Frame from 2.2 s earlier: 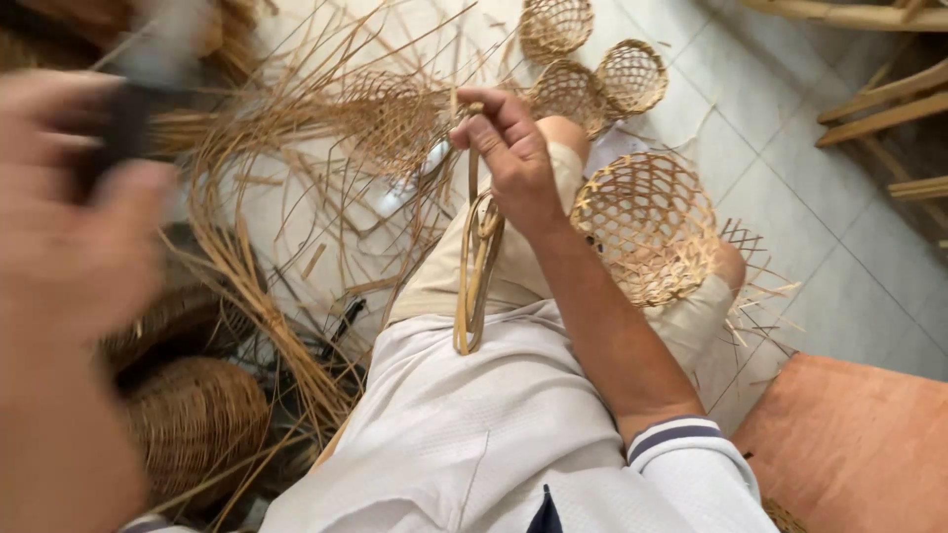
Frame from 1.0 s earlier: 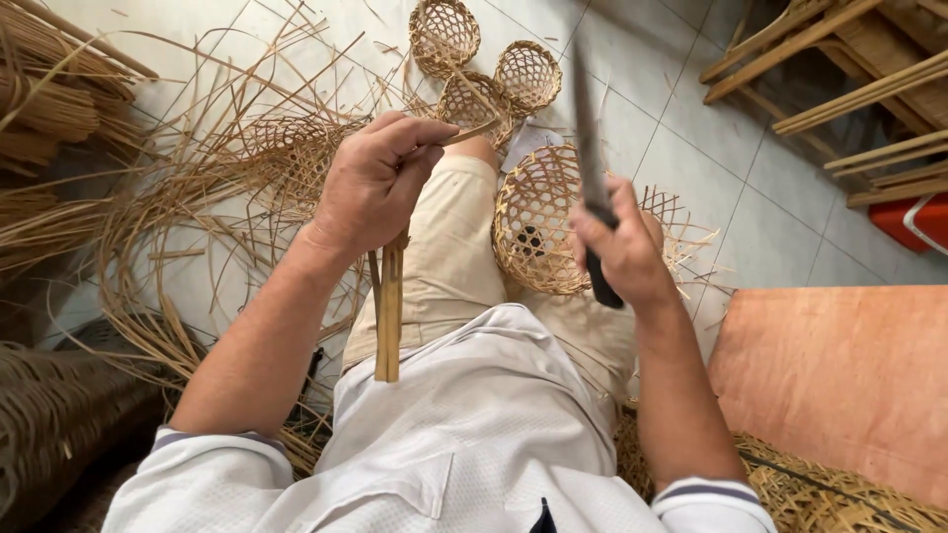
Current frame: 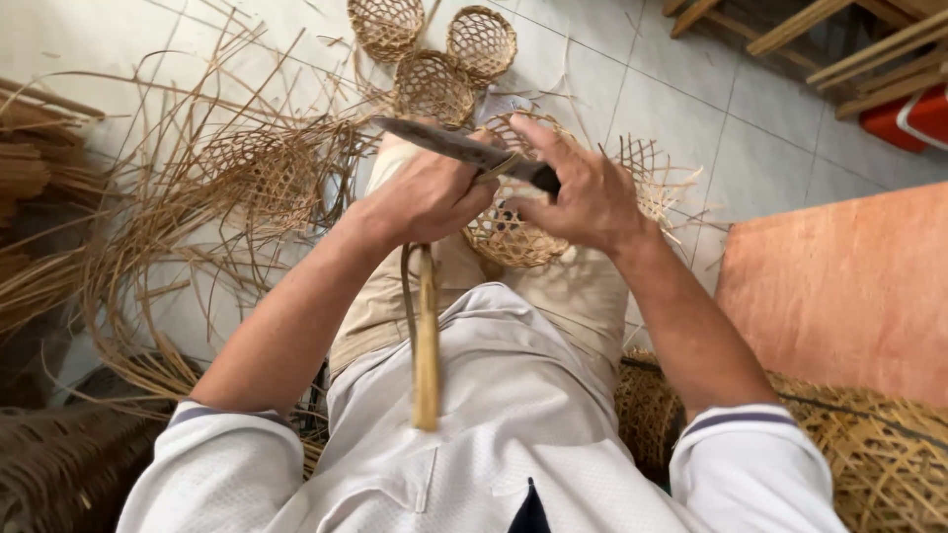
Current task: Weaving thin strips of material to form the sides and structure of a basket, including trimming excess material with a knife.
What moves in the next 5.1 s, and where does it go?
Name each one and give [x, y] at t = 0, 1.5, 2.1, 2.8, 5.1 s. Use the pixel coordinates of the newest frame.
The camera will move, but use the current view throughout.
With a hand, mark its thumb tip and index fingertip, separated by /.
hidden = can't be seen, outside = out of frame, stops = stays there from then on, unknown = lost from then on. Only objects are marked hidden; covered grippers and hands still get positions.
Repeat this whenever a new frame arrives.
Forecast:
black-handled knife: [467, 151] [557, 157] [459, 78] [226, 192] hidden
folded bundle of rattan strips: [425, 311] [491, 273] [410, 142] [141, 294] [141, 294]
short rattan offcut: hidden [495, 157] [294, 234] [274, 273] hidden
left hand: [489, 188]/[490, 165] [491, 210]/[483, 196] [278, 253]/[310, 243] [320, 294]/[295, 253] unknown
right hand: [508, 202]/[516, 119] [528, 206]/[515, 186] [471, 162]/[456, 125] [277, 239]/[235, 182] [347, 261]/[316, 230]

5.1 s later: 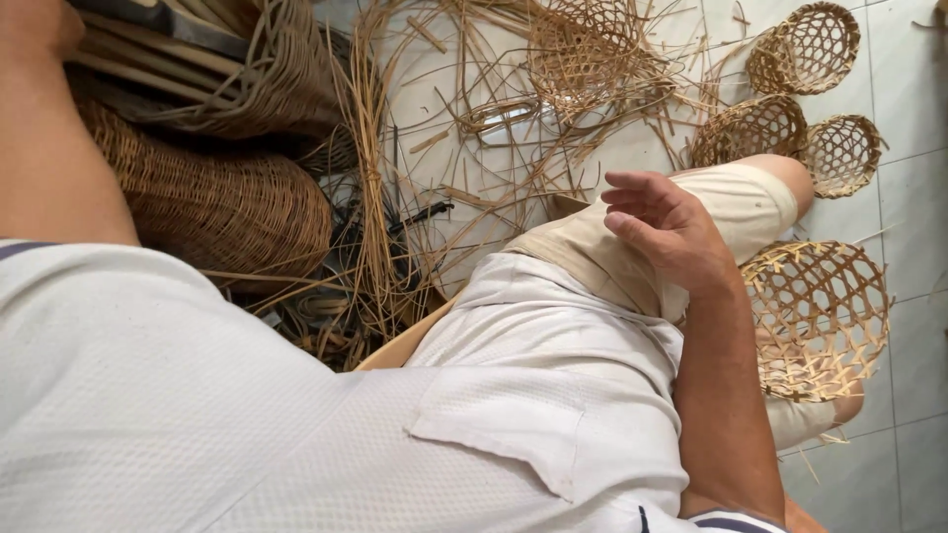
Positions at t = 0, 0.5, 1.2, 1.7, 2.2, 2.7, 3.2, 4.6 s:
unfinished open-weave basket: [807, 320] [807, 320] [807, 320] [807, 320] [807, 320] [807, 320] [807, 320] [803, 279]
long thin rattan strip: hidden hidden [888, 209] [782, 174] [845, 282] [902, 317] [832, 307] [746, 262]
right hand: [609, 227]/[610, 179] [567, 267]/[563, 211] outside/[861, 254] [848, 320]/[843, 285] [804, 312]/[804, 271] [920, 329]/[935, 294] [912, 294]/[918, 272] [775, 316]/[759, 303]

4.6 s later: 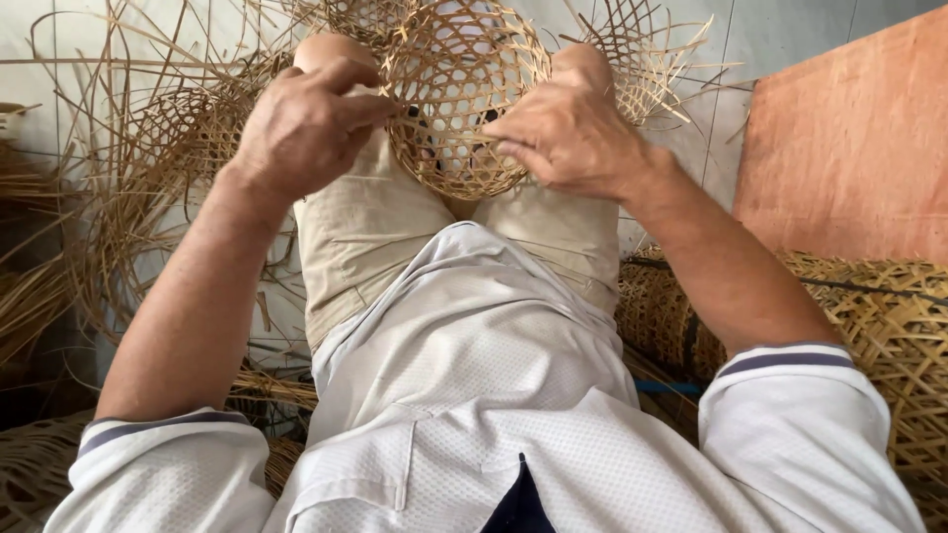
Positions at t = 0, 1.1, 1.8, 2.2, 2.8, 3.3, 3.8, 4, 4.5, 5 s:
unfinished open-weave basket: [465, 98] [529, 246] [561, 248] [566, 259] [557, 255] [547, 212] [531, 203] [544, 196] [554, 193] [541, 205]
long thin rattan strip: [437, 130] [496, 216] [321, 131] [338, 147] [307, 101] [257, 163] [288, 141] [278, 118] [409, 129] [385, 139]
left hand: [376, 106]/[391, 104] [467, 196]/[445, 192] [513, 209]/[498, 202] [546, 216]/[534, 197] [460, 181]/[473, 178] [453, 224]/[459, 195] [450, 219]/[455, 193] [415, 191]/[450, 174] [380, 130]/[390, 124] [346, 125]/[373, 128]
right hand: [497, 134]/[481, 139] [578, 240]/[552, 210] [572, 219]/[557, 196] [561, 224]/[553, 207] [563, 225]/[557, 212] [554, 201]/[557, 198] [540, 218]/[540, 208] [548, 227]/[542, 214] [558, 213]/[555, 183] [506, 242]/[491, 174]

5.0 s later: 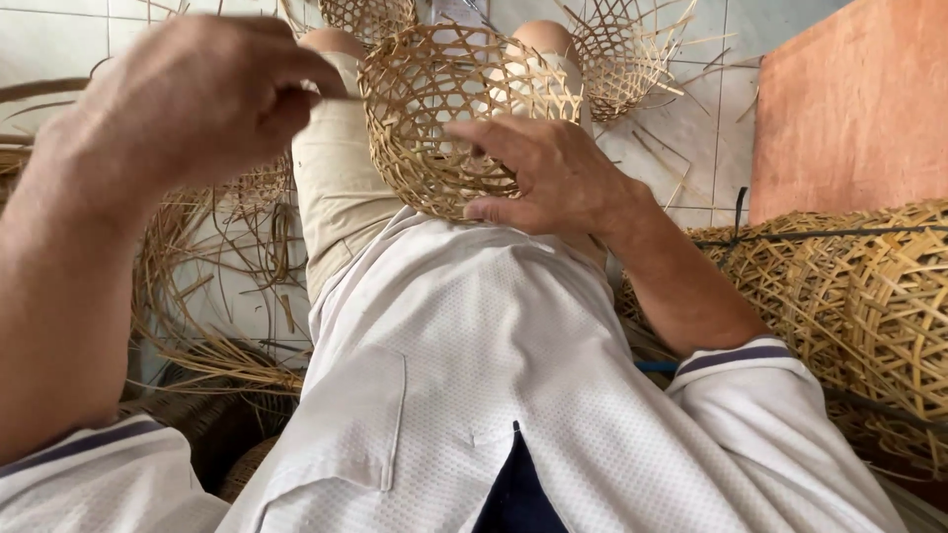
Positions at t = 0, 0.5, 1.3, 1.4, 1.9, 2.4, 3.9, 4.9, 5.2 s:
unfinished open-weave basket: [467, 121] [460, 120] [476, 119] [481, 119] [469, 132] [442, 143] [417, 134] [410, 135] [402, 148]
long thin rattan strip: [344, 98] [354, 143] [377, 75] [363, 64] [450, 27] [406, 54] [451, 22] [417, 42] [486, 76]
left hand: [303, 85]/[333, 89] [283, 128]/[312, 129] [374, 69]/[356, 65] [360, 85]/[345, 72] [398, 108]/[437, 27] [321, 151]/[366, 85] [331, 125]/[356, 40] [395, 32]/[406, 33] [358, 33]/[374, 34]
right hand: [476, 200]/[454, 130] [483, 195]/[455, 178] [485, 236]/[456, 218] [487, 237]/[458, 218] [486, 248]/[456, 236] [477, 240]/[447, 235] [465, 106]/[410, 47] [457, 53]/[403, 23] [548, 116]/[504, 66]

